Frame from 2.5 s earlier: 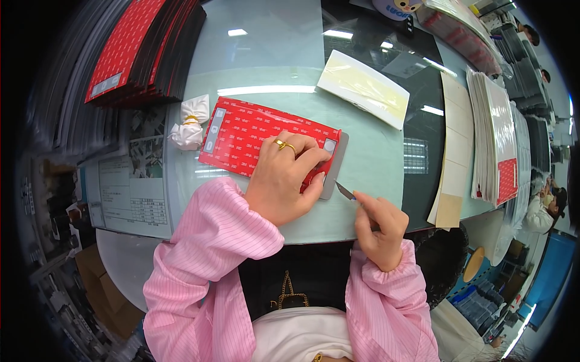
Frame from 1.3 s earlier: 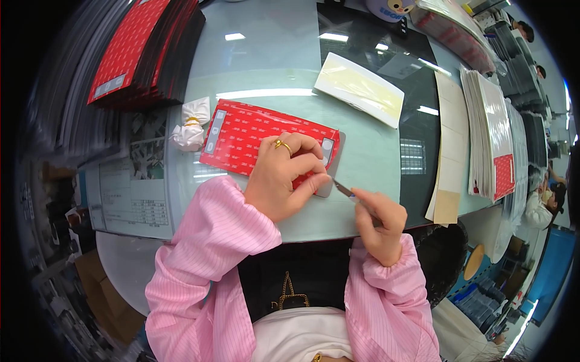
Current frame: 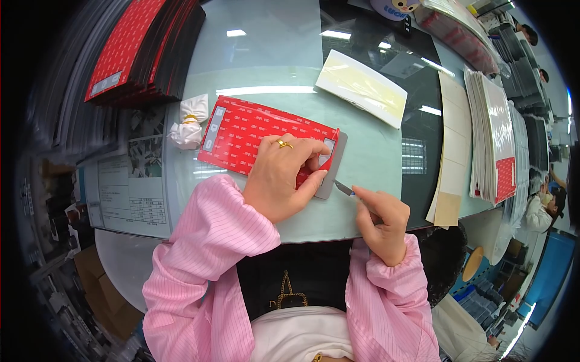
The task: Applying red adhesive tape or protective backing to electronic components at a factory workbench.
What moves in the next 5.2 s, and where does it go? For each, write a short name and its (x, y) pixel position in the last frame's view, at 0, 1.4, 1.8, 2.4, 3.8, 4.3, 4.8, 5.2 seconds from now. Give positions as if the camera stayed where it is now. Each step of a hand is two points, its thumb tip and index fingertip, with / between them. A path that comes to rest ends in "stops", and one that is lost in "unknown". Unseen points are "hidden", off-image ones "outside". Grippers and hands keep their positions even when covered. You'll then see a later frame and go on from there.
left hand: (318, 172)/(323, 155) (317, 172)/(324, 155) (316, 172)/(325, 152) (323, 175)/(315, 174) unknown

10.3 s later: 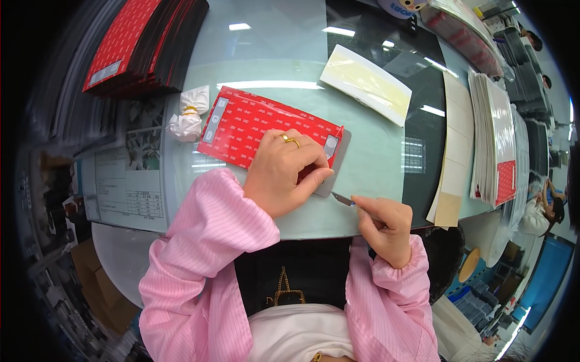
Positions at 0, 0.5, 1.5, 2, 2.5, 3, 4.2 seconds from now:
small craft knife: (357, 206) (356, 206) (357, 198) (360, 200) (357, 197) (361, 199) (396, 162)

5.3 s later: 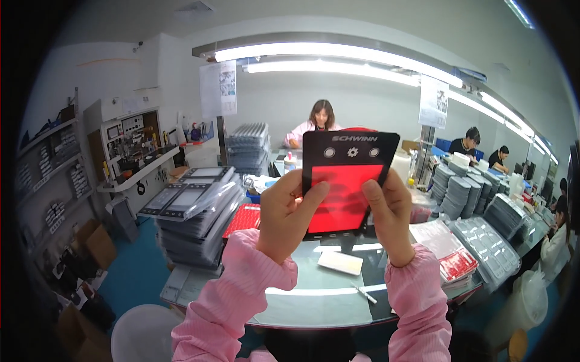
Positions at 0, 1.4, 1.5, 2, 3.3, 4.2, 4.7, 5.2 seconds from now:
display panel with red adhesive backing: (346, 186) (296, 290) stops
small craft knife: (364, 293) (364, 293) (364, 293) (341, 310) (345, 315) (345, 311) stops
left hand: (325, 187)/(326, 179) (320, 300)/(314, 298) (316, 301)/(311, 299) (319, 302)/(320, 294) (316, 301)/(312, 299) (314, 303)/(312, 300) unknown
right hand: (367, 186)/(359, 176) (355, 297)/(357, 296) (365, 294)/(368, 290) (342, 305)/(342, 301) (344, 312)/(341, 304) (344, 307)/(341, 300) (344, 307)/(342, 300) unknown

